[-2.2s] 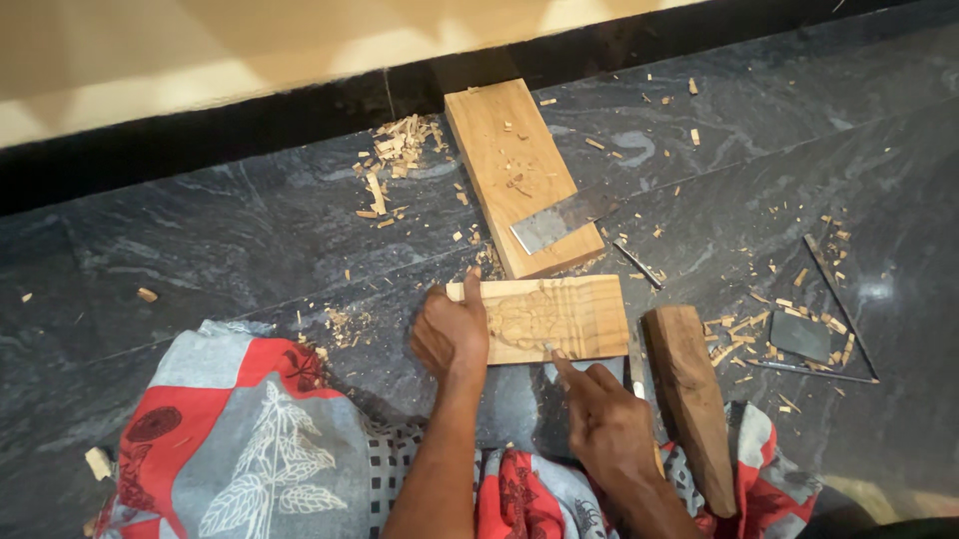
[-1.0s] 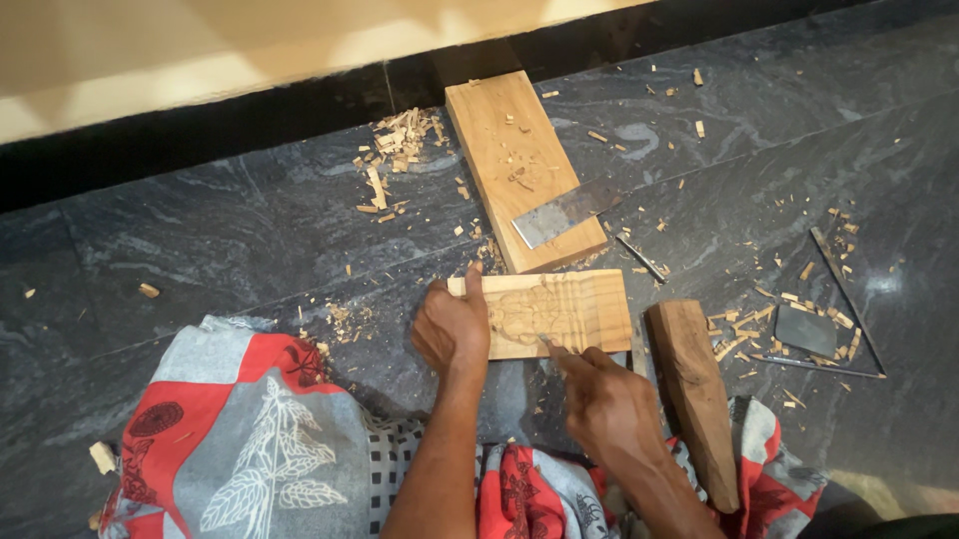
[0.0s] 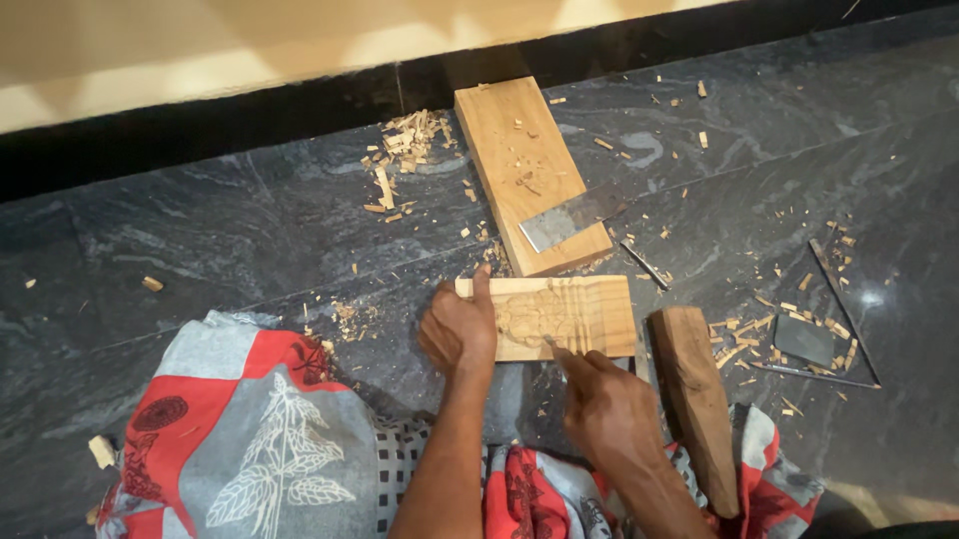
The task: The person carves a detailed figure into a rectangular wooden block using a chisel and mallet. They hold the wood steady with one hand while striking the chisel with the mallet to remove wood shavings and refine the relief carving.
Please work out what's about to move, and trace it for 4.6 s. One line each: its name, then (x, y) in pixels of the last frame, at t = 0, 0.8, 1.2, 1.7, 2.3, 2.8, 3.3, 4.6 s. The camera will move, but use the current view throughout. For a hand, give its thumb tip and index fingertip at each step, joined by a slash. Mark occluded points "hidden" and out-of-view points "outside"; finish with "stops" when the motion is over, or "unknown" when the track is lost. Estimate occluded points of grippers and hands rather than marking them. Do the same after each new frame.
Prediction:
right hand: (578, 385)/(561, 351) (583, 382)/(565, 350) (577, 382)/(563, 352) (579, 388)/(558, 352) (568, 398)/(557, 361) (567, 402)/(561, 356) (565, 406)/(557, 360) (566, 396)/(562, 351)

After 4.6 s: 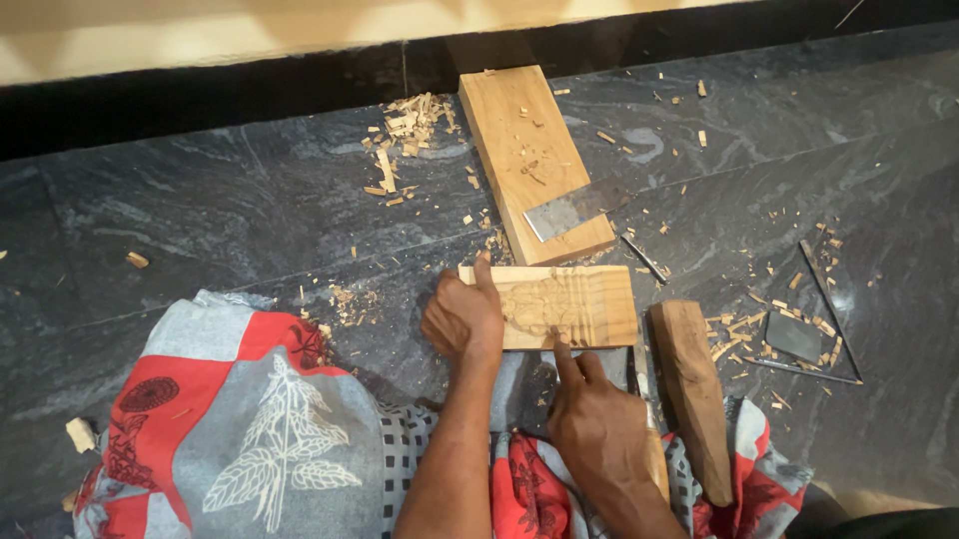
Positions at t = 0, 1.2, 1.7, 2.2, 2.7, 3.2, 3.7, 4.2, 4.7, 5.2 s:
right hand: (564, 384)/(561, 340) (561, 389)/(558, 343) (556, 392)/(552, 329) (565, 393)/(559, 341) (573, 380)/(559, 346) (571, 382)/(559, 342) (568, 380)/(555, 340) (567, 384)/(555, 338) (586, 382)/(577, 343) (582, 378)/(569, 342)

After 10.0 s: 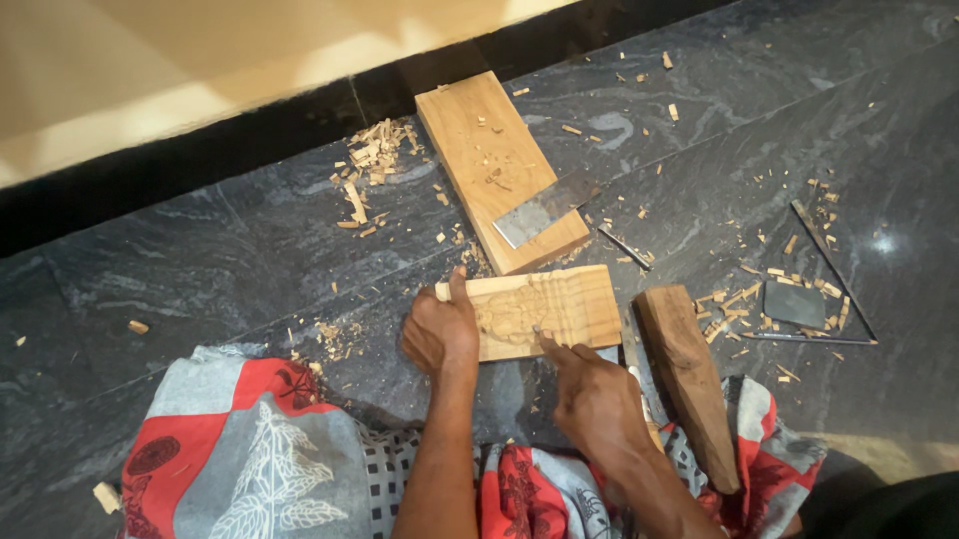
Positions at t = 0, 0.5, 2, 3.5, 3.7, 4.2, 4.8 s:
right hand: (571, 382)/(546, 342) (568, 362)/(544, 336) (577, 375)/(549, 334) (563, 367)/(541, 333) (569, 372)/(545, 333) (560, 374)/(542, 333) (561, 386)/(540, 331)

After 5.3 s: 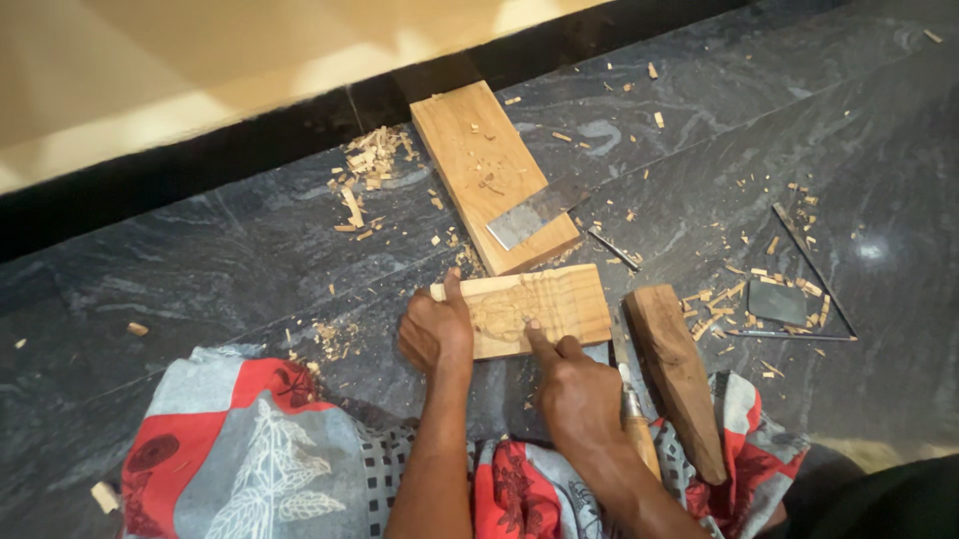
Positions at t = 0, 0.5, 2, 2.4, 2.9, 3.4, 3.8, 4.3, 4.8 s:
right hand: (554, 366)/(535, 328) (559, 362)/(535, 328) (558, 382)/(539, 337) (553, 362)/(534, 329) (555, 365)/(534, 332) (551, 371)/(535, 334) (565, 354)/(538, 324) (568, 360)/(544, 328) (582, 355)/(542, 323)

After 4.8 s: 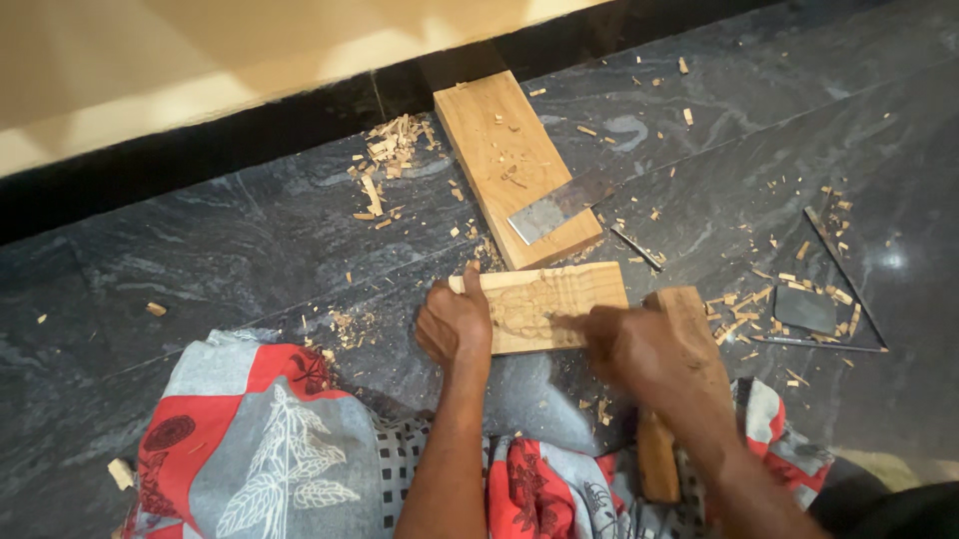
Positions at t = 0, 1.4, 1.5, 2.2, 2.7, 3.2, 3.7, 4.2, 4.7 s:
small metal carving chisel: (560, 320) (555, 315) (559, 317) (556, 326) (552, 326) (547, 326) (541, 331) (537, 326) (587, 331)
right hand: (600, 355)/(560, 320) (577, 317)/(553, 309) (593, 325)/(555, 313) (588, 340)/(558, 323) (578, 344)/(551, 326) (573, 355)/(547, 325) (565, 366)/(550, 336) (549, 353)/(543, 332) (596, 363)/(581, 331)

